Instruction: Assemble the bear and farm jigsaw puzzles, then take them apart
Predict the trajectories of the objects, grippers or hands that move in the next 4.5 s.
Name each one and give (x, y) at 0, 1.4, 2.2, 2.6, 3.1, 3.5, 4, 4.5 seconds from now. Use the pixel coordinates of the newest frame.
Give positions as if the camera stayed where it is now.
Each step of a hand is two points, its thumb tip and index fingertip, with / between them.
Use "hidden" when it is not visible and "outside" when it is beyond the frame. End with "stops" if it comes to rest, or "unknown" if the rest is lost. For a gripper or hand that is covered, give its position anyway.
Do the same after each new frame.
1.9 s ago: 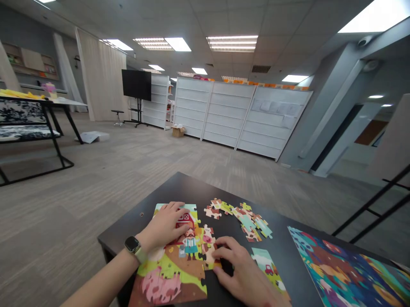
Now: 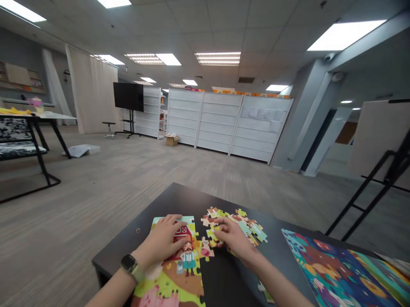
yellow-green field piece: (215, 229) (200, 232) stops
green grass piece: hidden hidden (227, 212) (205, 223) (204, 230) (204, 230) (216, 233) (232, 242)
right hand: (213, 231)/(215, 228) (241, 239)/(230, 232) (228, 220)/(219, 206) (210, 234)/(201, 225) (233, 207)/(227, 202) (236, 214)/(234, 213) (223, 244)/(220, 231) (259, 210)/(250, 208)

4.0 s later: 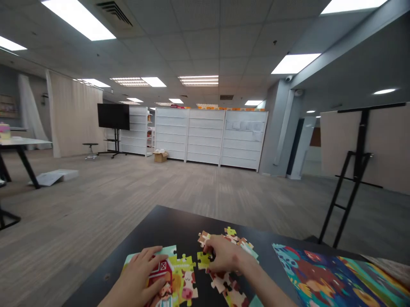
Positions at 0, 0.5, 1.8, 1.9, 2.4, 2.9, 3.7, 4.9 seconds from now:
green grass piece: (204, 260) (222, 269) (222, 269) (222, 269) (222, 269) (222, 269) (222, 269) (204, 259)
light blue sky piece with cloud: (250, 252) (250, 252) (251, 248) (248, 249) (185, 248) (182, 248) stops
plain teal sky piece: hidden hidden hidden hidden hidden hidden (239, 262) (252, 261)
right hand: (211, 273)/(207, 257) (247, 225)/(238, 224) (253, 246)/(244, 240) (246, 245)/(238, 241) (184, 241)/(177, 238) (191, 241)/(187, 240) (248, 274)/(240, 262) (206, 270)/(199, 256)

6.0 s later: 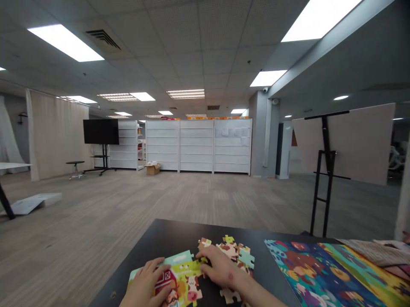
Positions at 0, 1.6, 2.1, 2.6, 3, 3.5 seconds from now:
partly assembled farm puzzle with red barn: (163, 287) (163, 287) (163, 287) outside (139, 298) (131, 306)
green grass piece: (200, 265) (192, 266) stops
sky and grass puzzle section with tractor: hidden (275, 296) (250, 293) (225, 291) (205, 289) (207, 265)
left hand: (171, 284)/(173, 269) (170, 283)/(172, 268) (163, 279)/(167, 266) (176, 295)/(173, 266) outside/(170, 271) outside/(168, 275)
right hand: (208, 266)/(200, 255) outside/(263, 282) unknown

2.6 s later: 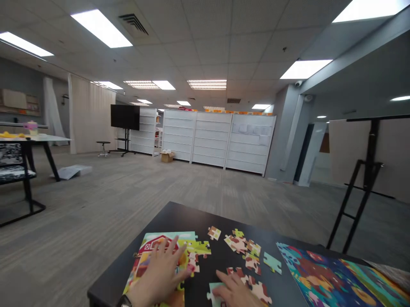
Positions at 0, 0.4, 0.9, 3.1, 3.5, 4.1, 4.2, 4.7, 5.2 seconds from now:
partly assembled farm puzzle with red barn: (160, 272) (156, 263) (150, 267) (156, 265) stops
sky and grass puzzle section with tractor: (233, 278) (214, 272) (217, 252) hidden (211, 246) stops
pink pig corner piece: hidden hidden hidden hidden outside (103, 280) (112, 291) (124, 291) (128, 294)
left hand: (187, 269)/(185, 245) (177, 281)/(182, 249) (169, 284)/(180, 251) unknown

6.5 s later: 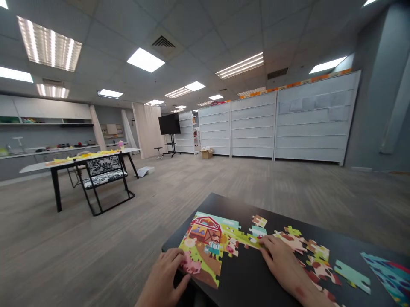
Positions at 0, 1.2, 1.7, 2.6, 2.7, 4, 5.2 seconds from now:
partly assembled farm puzzle with red barn: (204, 245) (215, 238) (211, 241) stops
sky and grass puzzle section with tractor: (257, 236) (264, 232) stops
brown and green piece with white fence post: (259, 221) (259, 221) (259, 220) (262, 281) (262, 281) (273, 290) (273, 290)
left hand: (189, 275)/(189, 266) (233, 254)/(230, 237) (231, 251)/(229, 237) (228, 250)/(229, 237) (232, 259)/(231, 241) (230, 263)/(229, 243) (231, 263)/(230, 241)
right hand: (263, 246)/(257, 246) (335, 293)/(325, 285) (255, 215)/(258, 215) (264, 282)/(265, 274) (264, 281)/(266, 275) outside/(324, 302) (259, 263)/(261, 257)

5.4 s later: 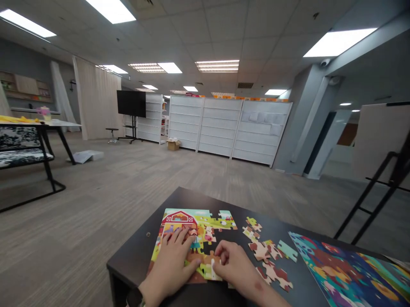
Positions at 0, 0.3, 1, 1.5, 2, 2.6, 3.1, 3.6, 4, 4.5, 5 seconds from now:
brown and cream cow piece with yellow strip: (280, 278) (280, 278) (274, 280) (270, 281) (267, 285) (259, 272) (236, 287) (244, 280) (242, 281) (234, 264) (234, 264)
brown and green piece with white fence post: (235, 277) (235, 277) (235, 277) (235, 277) (235, 277) (235, 277) (250, 284) (265, 292) stops
small green and cream fence piece: hidden hidden (251, 234) (251, 234) (251, 234) (251, 234) (251, 234) (251, 234) (251, 234) (251, 235) (241, 259)
left hand: (198, 260)/(197, 237) (205, 265)/(197, 237) (201, 266)/(195, 238) (199, 265)/(194, 238) (202, 264)/(199, 240) (248, 302)/(248, 294) (231, 274)/(227, 255) (220, 276)/(228, 276) outside/(247, 294) (219, 279)/(225, 243) (211, 286)/(220, 256)
right hand: (217, 266)/(215, 260) (219, 264)/(216, 260) (255, 282)/(244, 263) outside/(252, 264) (268, 291)/(246, 260) (257, 262)/(259, 260) (248, 276)/(248, 281) (261, 262)/(253, 258) (264, 260)/(257, 247) (261, 251)/(257, 239) (248, 267)/(242, 259)

